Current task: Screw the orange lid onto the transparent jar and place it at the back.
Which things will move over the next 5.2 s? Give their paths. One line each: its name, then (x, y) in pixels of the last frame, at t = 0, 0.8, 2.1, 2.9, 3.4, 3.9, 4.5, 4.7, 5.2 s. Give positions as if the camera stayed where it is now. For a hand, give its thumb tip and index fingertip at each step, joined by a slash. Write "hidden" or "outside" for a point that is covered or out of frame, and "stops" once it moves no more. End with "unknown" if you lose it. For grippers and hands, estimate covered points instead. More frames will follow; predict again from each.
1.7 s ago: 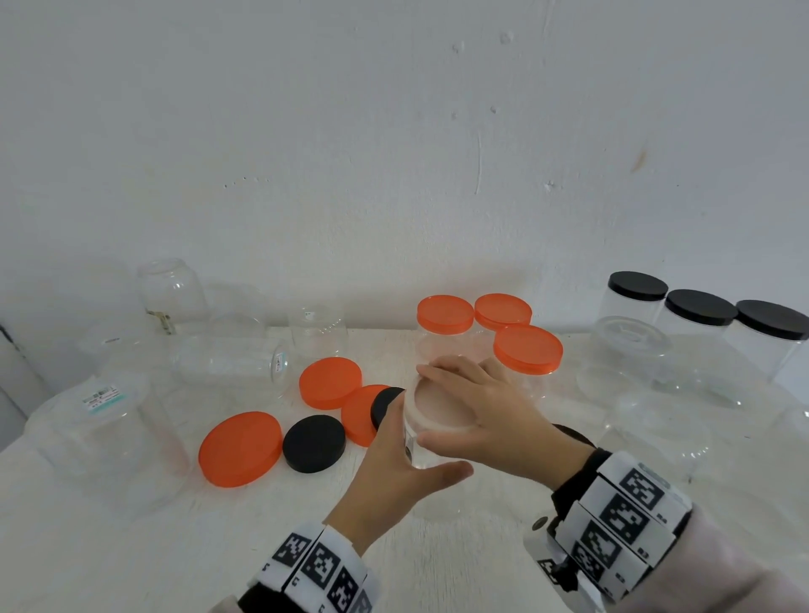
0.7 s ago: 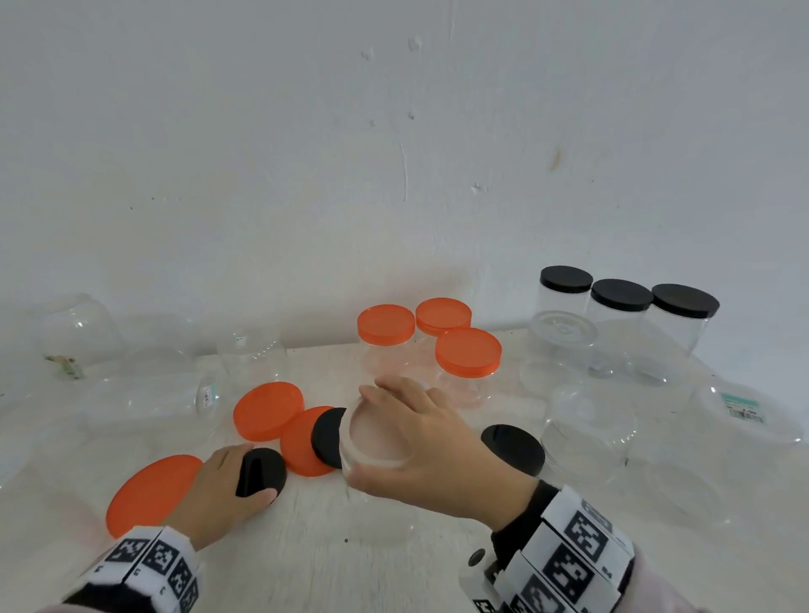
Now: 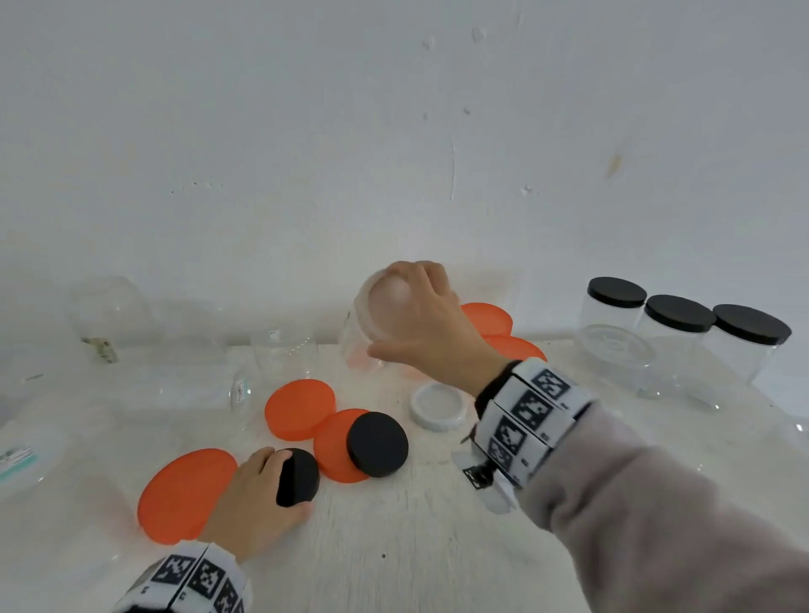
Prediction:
clear jar with beige lid: (373, 324) (359, 311) (351, 315) stops
clear plastic tub: (607, 367) (607, 367) (589, 370) (611, 342) (586, 359) (527, 373) (480, 422) (454, 450) (458, 476)
clear plastic lid: hidden hidden (535, 518) (535, 518) (529, 529) (446, 500) (347, 425) (356, 416) (417, 405)
left hand: (315, 492)/(291, 440) (317, 483)/(291, 427) (313, 500)/(291, 444) (537, 525)/(506, 446) (560, 563)/(514, 472) (483, 534)/(433, 450) (374, 413)/(354, 434) (383, 411)/(366, 419) (452, 432)/(411, 382)
right hand: (371, 349)/(384, 273) (350, 305)/(353, 289) (564, 349)/(620, 332) (588, 342)/(647, 310) (583, 360)/(611, 333) (551, 373)/(541, 390) (490, 458)/(490, 447) (470, 489)/(479, 446) (476, 535)/(483, 442)

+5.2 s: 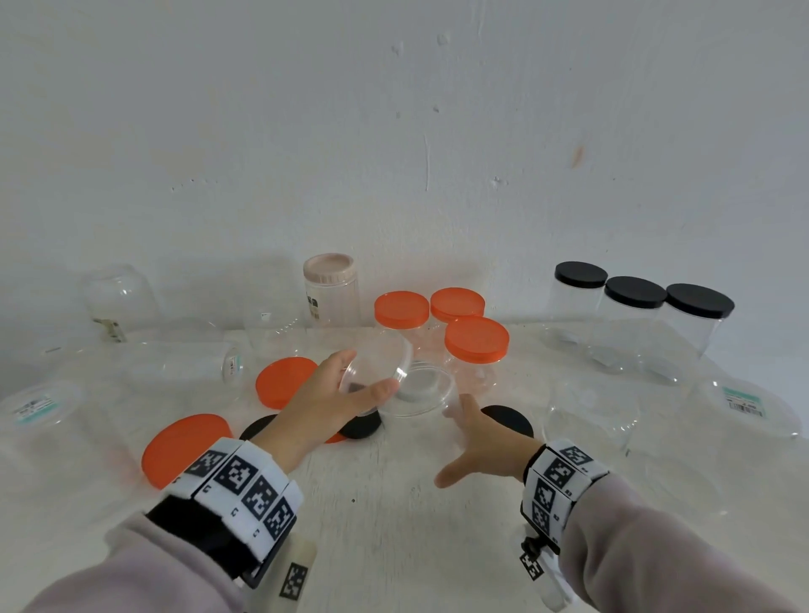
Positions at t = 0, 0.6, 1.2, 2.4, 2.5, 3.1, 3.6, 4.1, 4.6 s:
clear plastic tub: (418, 432) (427, 440) (428, 442) (420, 449) stops
clear plastic lid: (377, 365) (427, 393) (432, 403) (417, 411) stops
left hand: (398, 382)/(373, 348) (450, 422)/(407, 352) (458, 434)/(415, 358) (432, 464)/(404, 389) stops
right hand: (431, 481)/(446, 407) (426, 468)/(437, 392) (425, 467)/(438, 388) (415, 454)/(380, 384) (412, 453)/(381, 386) (409, 452)/(380, 384) (410, 452)/(376, 384) (411, 451)/(380, 379) (415, 460)/(381, 382)

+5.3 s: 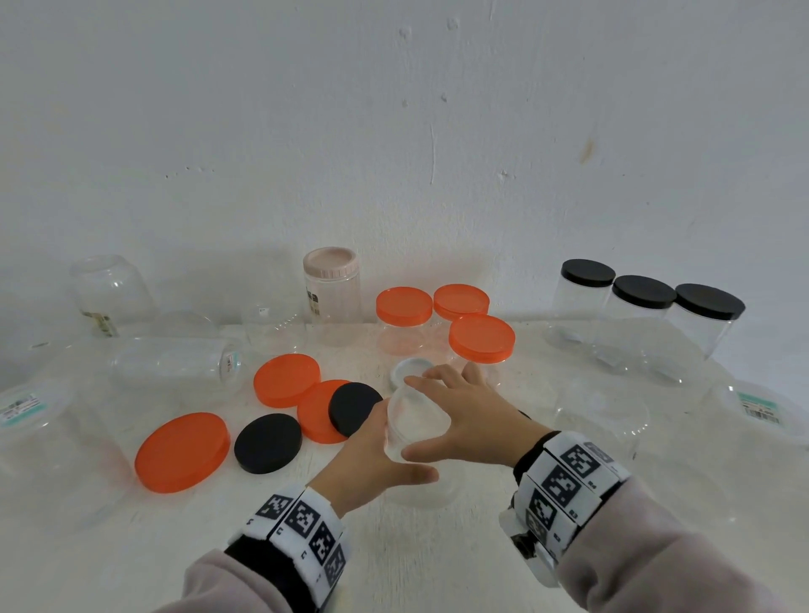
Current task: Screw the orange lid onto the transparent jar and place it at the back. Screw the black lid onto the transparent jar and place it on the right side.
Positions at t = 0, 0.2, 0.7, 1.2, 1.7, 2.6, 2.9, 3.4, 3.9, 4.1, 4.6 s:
clear plastic tub: (423, 455) (423, 456) (423, 452) (371, 328) (348, 338) (358, 342) stops
clear plastic lid: (423, 417) (424, 417) (424, 415) (377, 310) (350, 315) (357, 318) stops
tall clear jar with sticker: (63, 460) (63, 460) (63, 460) (63, 460) (63, 460) (63, 460) (72, 458) (133, 424) (314, 369) (368, 370) (375, 385)
black lid: (355, 408) (355, 408) (355, 408) (355, 408) (355, 408) (350, 412) (359, 420) (377, 428) (441, 407) (469, 376) (479, 366)
left hand: (441, 474)/(424, 405) (435, 473)/(428, 400) (266, 447)/(248, 396) (228, 460)/(202, 413) (222, 461)/(200, 414) (160, 388)/(151, 336) (113, 428)/(75, 364) (146, 406)/(115, 331) (292, 386)/(295, 387) (343, 402)/(349, 403) (400, 432)/(379, 409)
right hand: (401, 450)/(402, 373) (398, 449)/(404, 373) (408, 459)/(407, 374) (351, 346)/(378, 271) (323, 341)/(355, 294) (320, 436)/(323, 382) (359, 459)/(340, 393) (377, 463)/(353, 396) (428, 446)/(415, 366) (453, 414)/(442, 337) (459, 395)/(451, 321)

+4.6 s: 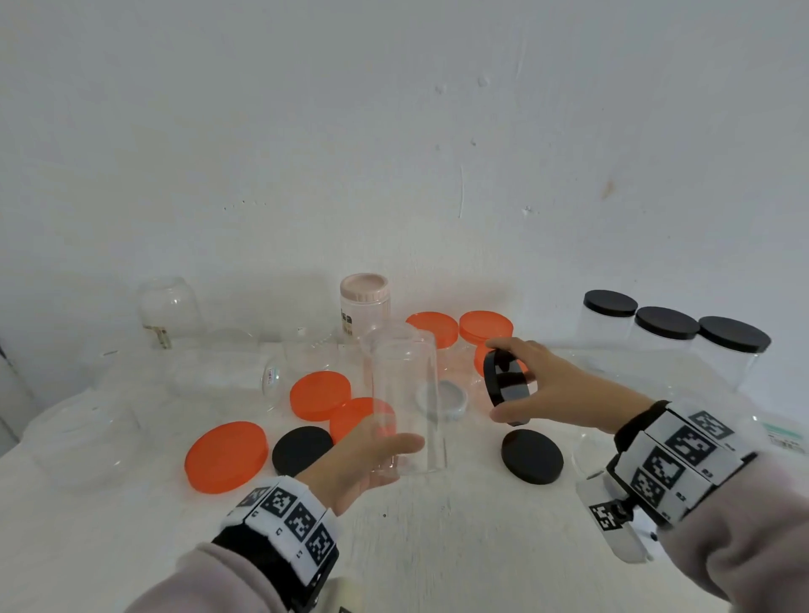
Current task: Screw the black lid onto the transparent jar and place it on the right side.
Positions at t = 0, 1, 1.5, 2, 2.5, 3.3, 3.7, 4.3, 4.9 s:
tall clear jar with sticker: (407, 402) (425, 449) (421, 456) (423, 459) stops
black lid: (507, 386) (449, 387) (424, 404) (421, 410) (423, 408) stops
left hand: (433, 443)/(411, 424) (447, 503)/(423, 412) (448, 460)/(417, 392) (450, 456)/(412, 391) (451, 456)/(411, 387) (446, 462)/(416, 390) (446, 462)/(414, 391) (452, 460)/(418, 391) (451, 459)/(421, 394)
right hand: (488, 412)/(480, 343) (437, 423)/(418, 345) (425, 441)/(387, 367) (428, 442)/(377, 385) (413, 445)/(379, 386) (433, 445)/(377, 394) (442, 443)/(375, 405) (404, 445)/(395, 390) (385, 424)/(419, 385)

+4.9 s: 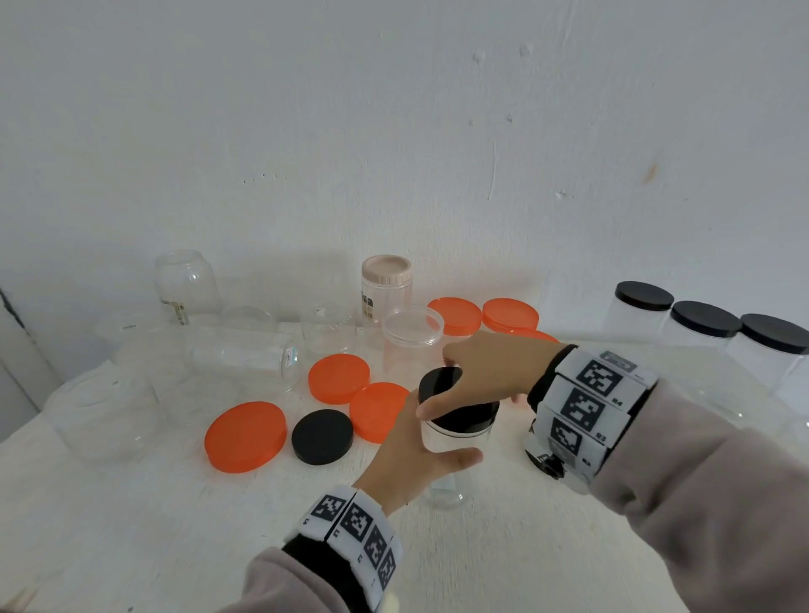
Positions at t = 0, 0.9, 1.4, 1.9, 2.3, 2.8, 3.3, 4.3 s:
right hand: (416, 414)/(448, 373) (445, 438)/(408, 379) (455, 444)/(410, 379) (442, 443)/(422, 378) (423, 433)/(442, 387) (420, 431)/(420, 387) (430, 437)/(415, 385) (459, 445)/(408, 383)

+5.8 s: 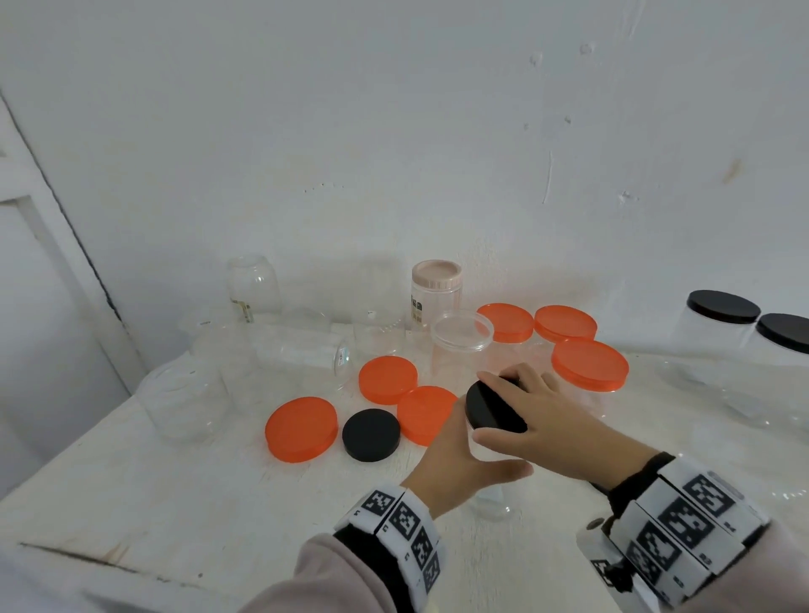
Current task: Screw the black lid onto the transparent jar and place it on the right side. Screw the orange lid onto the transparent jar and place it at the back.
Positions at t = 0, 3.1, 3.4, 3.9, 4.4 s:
tall clear jar with sticker: (494, 460) (678, 376) stops
black lid: (502, 408) (701, 336) stops
short wide clear jar: (185, 399) (211, 359) (235, 391) (281, 416) (377, 431)
orange lid: (429, 415) (429, 415) (424, 413) (431, 427) (471, 394)
left hand: (530, 464)/(496, 389) (222, 359)/(177, 338) (230, 362)/(225, 356) (278, 399)/(270, 392) (397, 467)/(355, 406)
right hand: (471, 429)/(470, 368) (496, 376)/(505, 344) (409, 427)/(420, 383) (420, 463)/(419, 390) (452, 415)/(464, 355)

